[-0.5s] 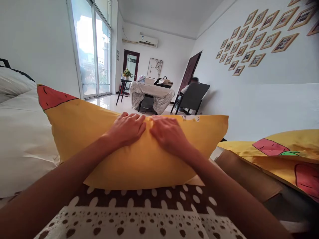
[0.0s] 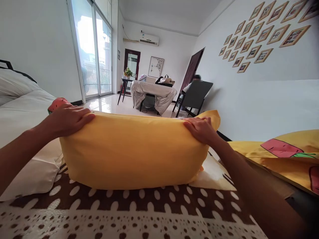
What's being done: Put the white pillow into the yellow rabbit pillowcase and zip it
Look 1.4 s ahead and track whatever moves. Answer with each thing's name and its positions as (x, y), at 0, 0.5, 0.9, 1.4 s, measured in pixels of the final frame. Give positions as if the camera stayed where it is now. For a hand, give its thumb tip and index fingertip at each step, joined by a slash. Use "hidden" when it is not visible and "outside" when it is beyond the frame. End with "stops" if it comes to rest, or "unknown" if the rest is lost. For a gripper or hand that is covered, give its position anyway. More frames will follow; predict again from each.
left hand: (91, 116)/(85, 120) (84, 115)/(79, 121) stops
right hand: (185, 121)/(182, 123) (198, 123)/(202, 131) (199, 123)/(203, 132) (201, 123)/(203, 132)

